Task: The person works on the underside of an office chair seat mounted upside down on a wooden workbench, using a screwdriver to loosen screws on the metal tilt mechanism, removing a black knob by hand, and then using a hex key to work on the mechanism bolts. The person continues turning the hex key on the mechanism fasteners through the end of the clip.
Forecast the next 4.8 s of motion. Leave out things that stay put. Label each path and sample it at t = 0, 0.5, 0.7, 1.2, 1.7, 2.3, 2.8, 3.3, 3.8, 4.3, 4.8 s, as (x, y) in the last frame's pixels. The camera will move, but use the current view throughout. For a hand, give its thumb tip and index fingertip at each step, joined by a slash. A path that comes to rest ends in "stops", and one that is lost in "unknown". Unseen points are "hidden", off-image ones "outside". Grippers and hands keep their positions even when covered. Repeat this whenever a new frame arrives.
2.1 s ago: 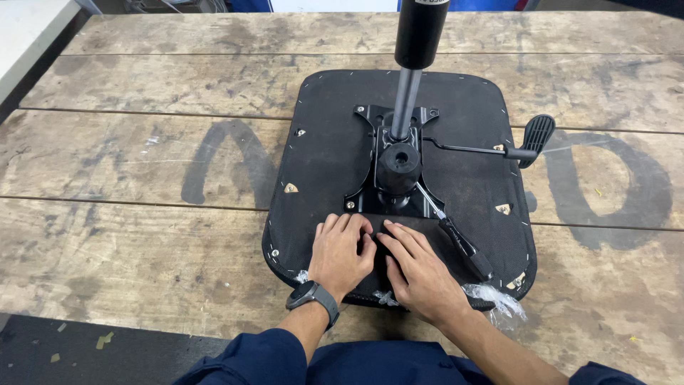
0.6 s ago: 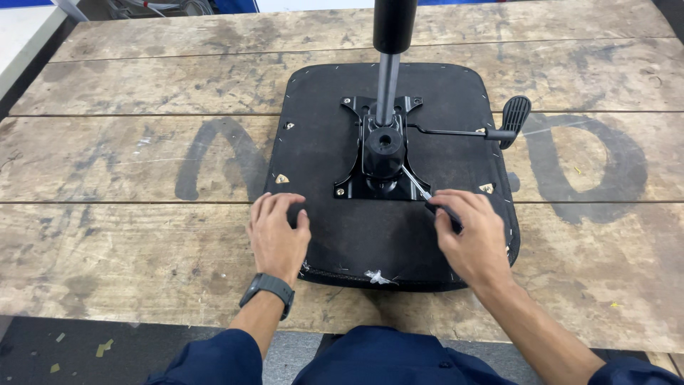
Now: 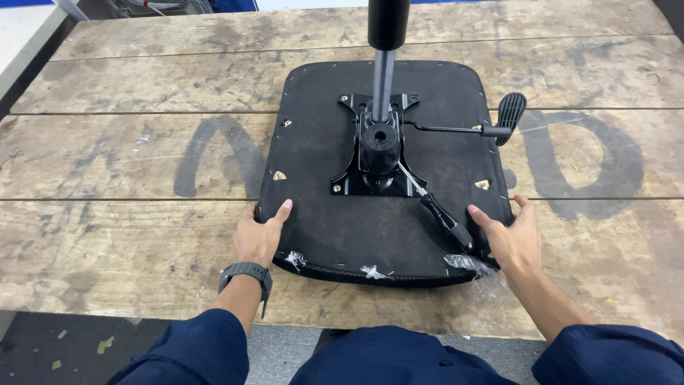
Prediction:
left hand: (289, 206)/(259, 211) (293, 207)/(264, 209) (292, 208)/(263, 210) (292, 210)/(261, 211) (292, 211)/(264, 200) (370, 217)/(357, 180) stops
right hand: (472, 211)/(519, 198) (475, 215)/(506, 211) (477, 214)/(509, 209) (478, 214)/(512, 207) (475, 218)/(514, 203) (473, 213)/(451, 189) stops

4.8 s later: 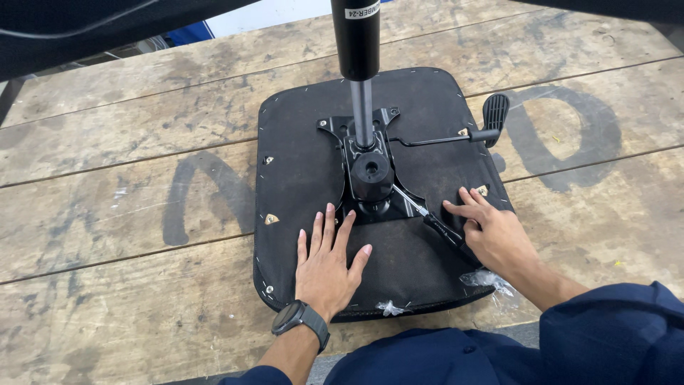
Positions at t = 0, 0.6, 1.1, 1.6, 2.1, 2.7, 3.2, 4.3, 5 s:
black-handled screwdriver: (438, 227) (438, 227) (440, 227) (457, 210) (466, 193) (493, 181) (485, 180) (457, 161) (455, 158)
left hand: (367, 248)/(349, 211) (368, 245)/(350, 211) (354, 238)/(340, 217) stops
right hand: (471, 223)/(445, 204) (455, 216)/(448, 205) (439, 253)/(449, 214) (455, 224)/(465, 208) (478, 222)/(471, 195) (493, 170)/(510, 156) (481, 168)/(502, 155) (450, 140)/(467, 126) (449, 144)/(461, 108)

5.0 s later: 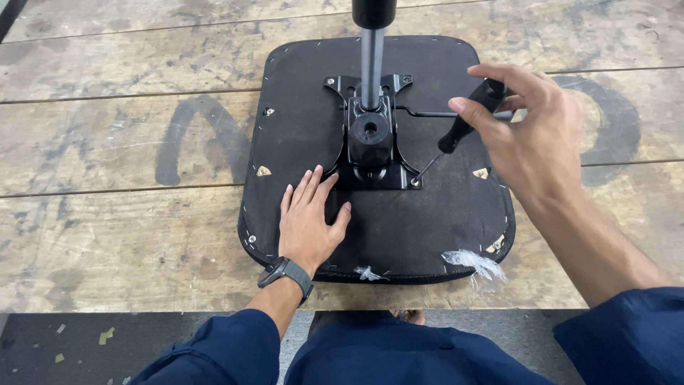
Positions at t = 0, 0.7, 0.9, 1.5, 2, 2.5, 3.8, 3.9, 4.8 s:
right hand: (456, 111)/(477, 73) (450, 101)/(475, 76) (452, 107)/(471, 76) (455, 109)/(474, 72) (458, 105)/(468, 65) (453, 110)/(468, 66) (449, 109)/(465, 76) (451, 108)/(467, 75) (448, 101)/(462, 77)

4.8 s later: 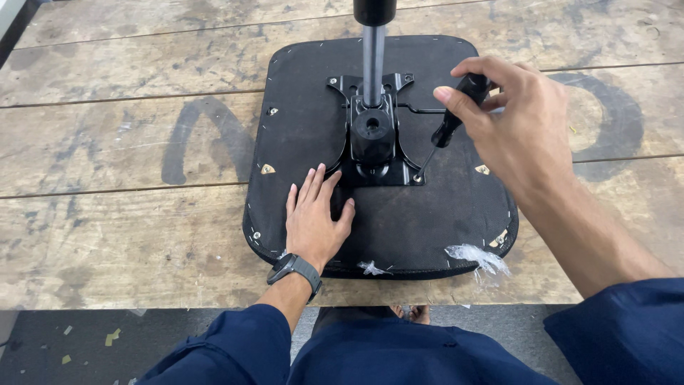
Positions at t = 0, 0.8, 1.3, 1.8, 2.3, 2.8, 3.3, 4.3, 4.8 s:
black-handled screwdriver: (450, 124) (445, 127) (472, 131) (469, 130) (477, 144) (463, 141) (458, 140) (458, 141) (449, 139)
right hand: (450, 100)/(464, 77) (444, 94)/(447, 74) (483, 108)/(504, 106) (473, 111)/(482, 109) (469, 111)/(509, 147) (465, 122)/(470, 125) (460, 129)/(463, 126) (457, 127)/(462, 127) (457, 148)/(457, 118)

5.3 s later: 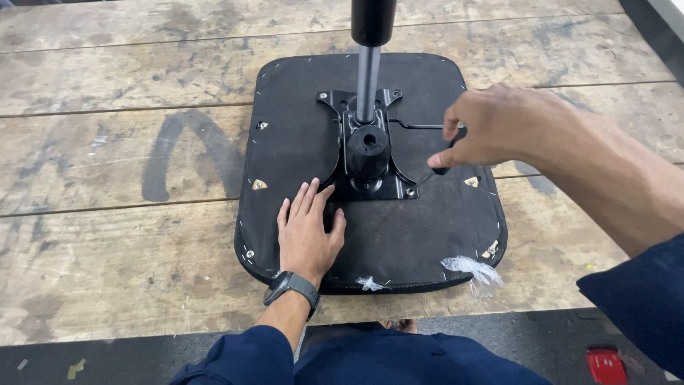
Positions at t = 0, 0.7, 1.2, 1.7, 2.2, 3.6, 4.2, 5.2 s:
right hand: (441, 165)/(456, 136) (456, 158)/(445, 135) (450, 150)/(464, 125) (453, 144)/(462, 134) (456, 129)/(467, 130) (436, 123)/(470, 115) (443, 116)/(447, 95) (442, 121)/(458, 100)

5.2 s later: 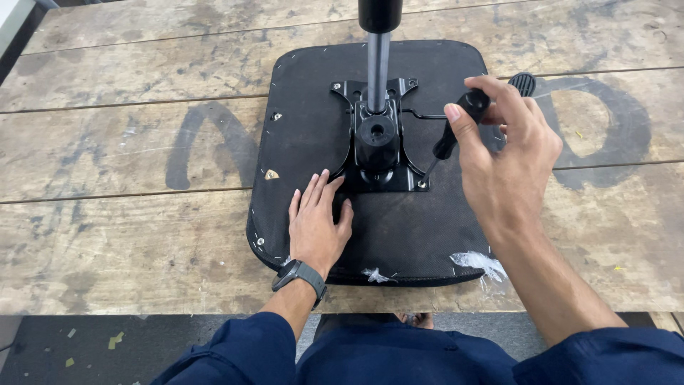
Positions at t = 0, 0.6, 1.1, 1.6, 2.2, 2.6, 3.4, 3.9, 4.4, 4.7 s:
right hand: (450, 110)/(467, 87) (442, 119)/(462, 91) (445, 118)/(458, 87) (455, 114)/(457, 79) (446, 119)/(472, 101) (447, 123)/(470, 93) (448, 123)/(462, 82) (445, 114)/(470, 88) (457, 118)/(467, 80) (444, 117)/(466, 88)

